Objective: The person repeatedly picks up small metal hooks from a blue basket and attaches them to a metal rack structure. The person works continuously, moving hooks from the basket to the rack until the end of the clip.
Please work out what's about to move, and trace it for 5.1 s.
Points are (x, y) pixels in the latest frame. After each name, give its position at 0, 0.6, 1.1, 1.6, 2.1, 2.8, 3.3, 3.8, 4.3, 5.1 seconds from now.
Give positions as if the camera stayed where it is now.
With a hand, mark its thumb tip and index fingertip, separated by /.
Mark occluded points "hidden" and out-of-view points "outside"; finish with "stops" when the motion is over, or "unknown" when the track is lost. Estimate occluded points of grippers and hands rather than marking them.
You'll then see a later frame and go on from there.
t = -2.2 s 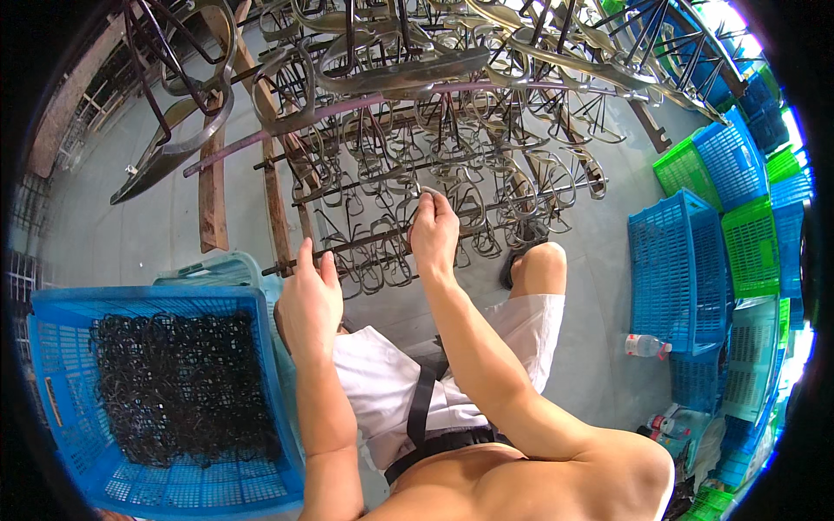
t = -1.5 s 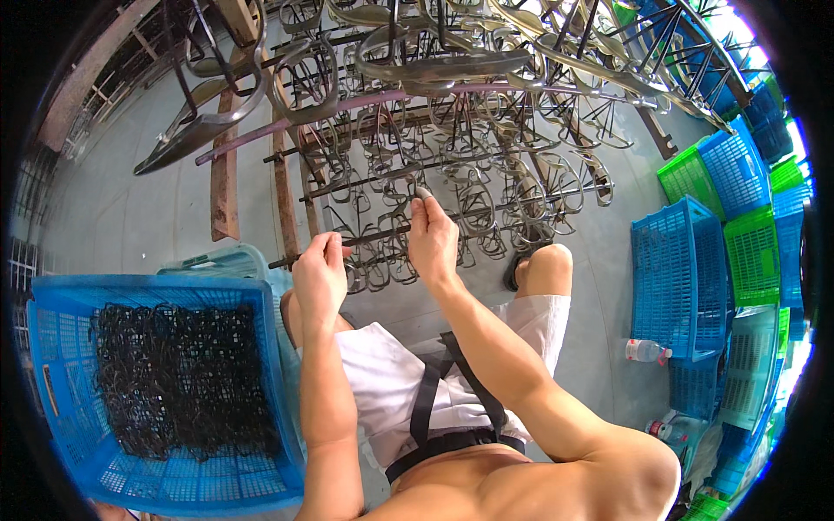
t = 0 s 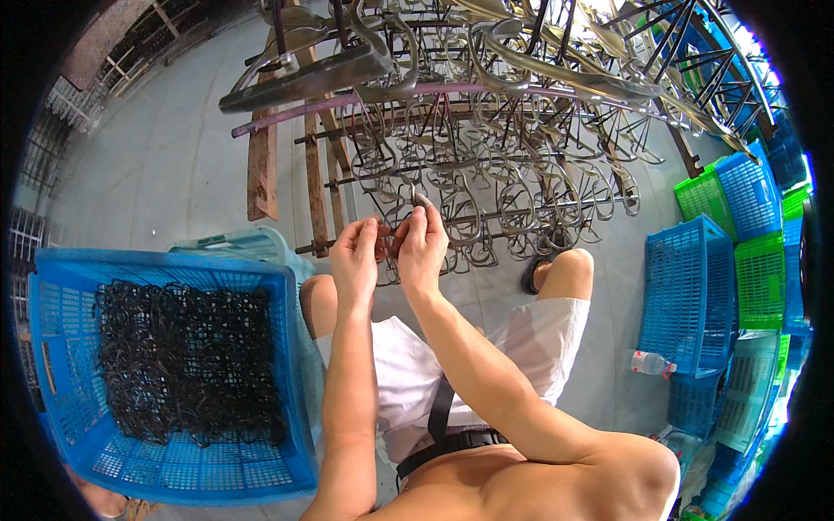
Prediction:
rusty metal rack of eyeglass frames: (469, 130) (469, 130) (469, 130) (469, 130) (469, 130) (469, 130) (469, 130) (469, 130) outside hidden
pink rod holding eyeglass frames: (463, 89) (463, 89) (463, 89) (463, 89) (463, 89) (484, 112) (482, 154) (487, 92) hidden hidden
left hand: (369, 222)/(377, 221) (362, 225)/(374, 229) (381, 222)/(384, 236) (367, 182)/(365, 195) (169, 207)/(163, 196) (268, 173)/(249, 169) (274, 166)/(269, 155) (324, 41)/(321, 49) (393, 140)/(388, 146) outside
right hand: (416, 210)/(407, 205) (389, 218)/(392, 201) (404, 215)/(405, 201) (394, 228)/(399, 209) (690, 158)/(696, 140) (679, 147)/(679, 145) (677, 157)/(675, 145) (669, 113)/(668, 100) (606, 66)/(607, 59) unknown

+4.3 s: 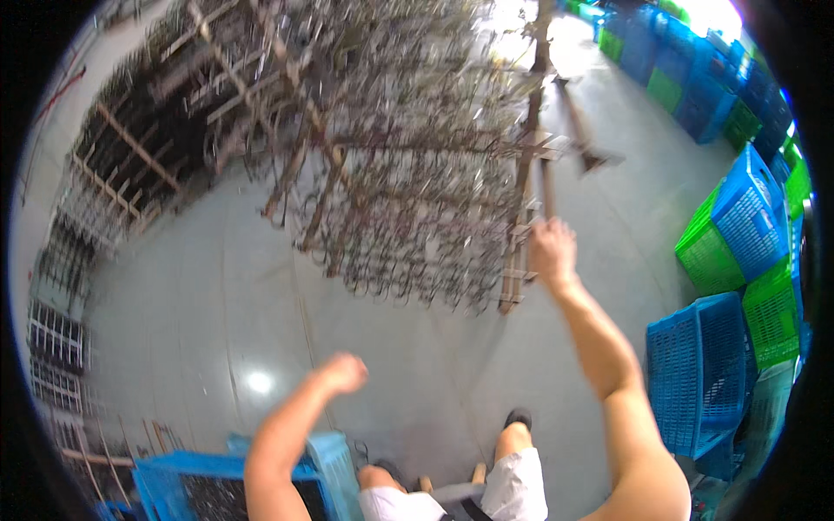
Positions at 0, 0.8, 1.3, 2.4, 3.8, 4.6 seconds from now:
rusty metal rack of eyeglass frames: (424, 143) outside outside outside outside hidden
left hand: (360, 378)/(358, 377) (367, 114)/(359, 139) (366, 101)/(359, 121) (391, 81)/(389, 100) (515, 29)/(516, 32) (505, 29)/(505, 31)
right hand: (543, 239)/(542, 231) outside outside outside outside outside

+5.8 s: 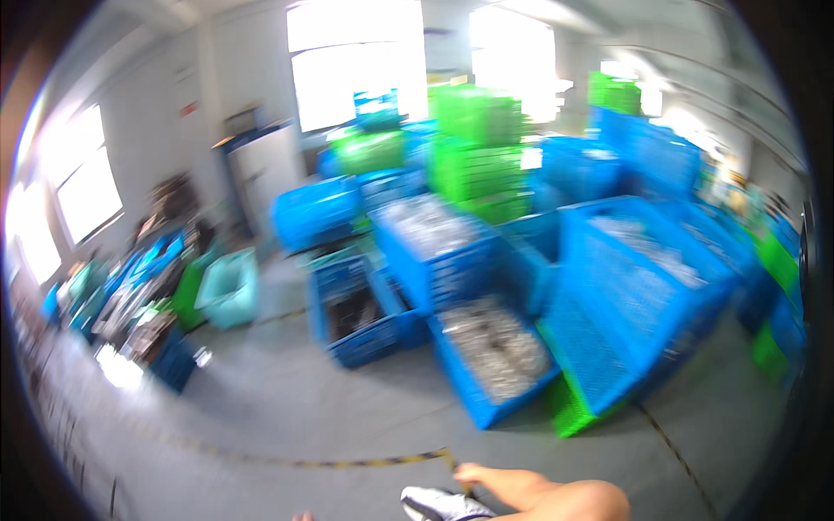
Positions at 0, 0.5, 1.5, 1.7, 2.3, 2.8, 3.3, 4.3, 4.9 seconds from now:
left hand: (304, 511)/(310, 516) outside (153, 452)/(154, 452) (142, 453)/(145, 454) (47, 296)/(44, 291) (41, 298)/(40, 294) (33, 304)/(32, 303) unknown
right hand: (449, 483)/(455, 483) (300, 370)/(301, 367) (147, 372)/(149, 371) (107, 362)/(108, 364) (119, 351)/(120, 353) (79, 331)/(80, 334) (82, 333)/(83, 334) (47, 362)/(48, 363) unknown

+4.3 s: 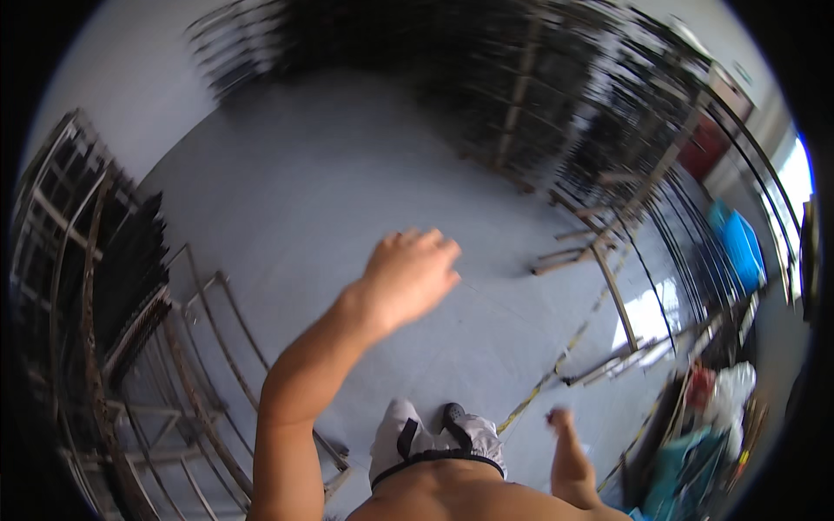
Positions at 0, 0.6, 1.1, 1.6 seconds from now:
left hand: (465, 311)/(462, 295) (327, 87)/(321, 90) (302, 225)/(305, 229) (279, 126)/(280, 128)
right hand: (552, 401)/(549, 400) (472, 272)/(471, 275) (395, 122)/(394, 125) (378, 139)/(377, 142)

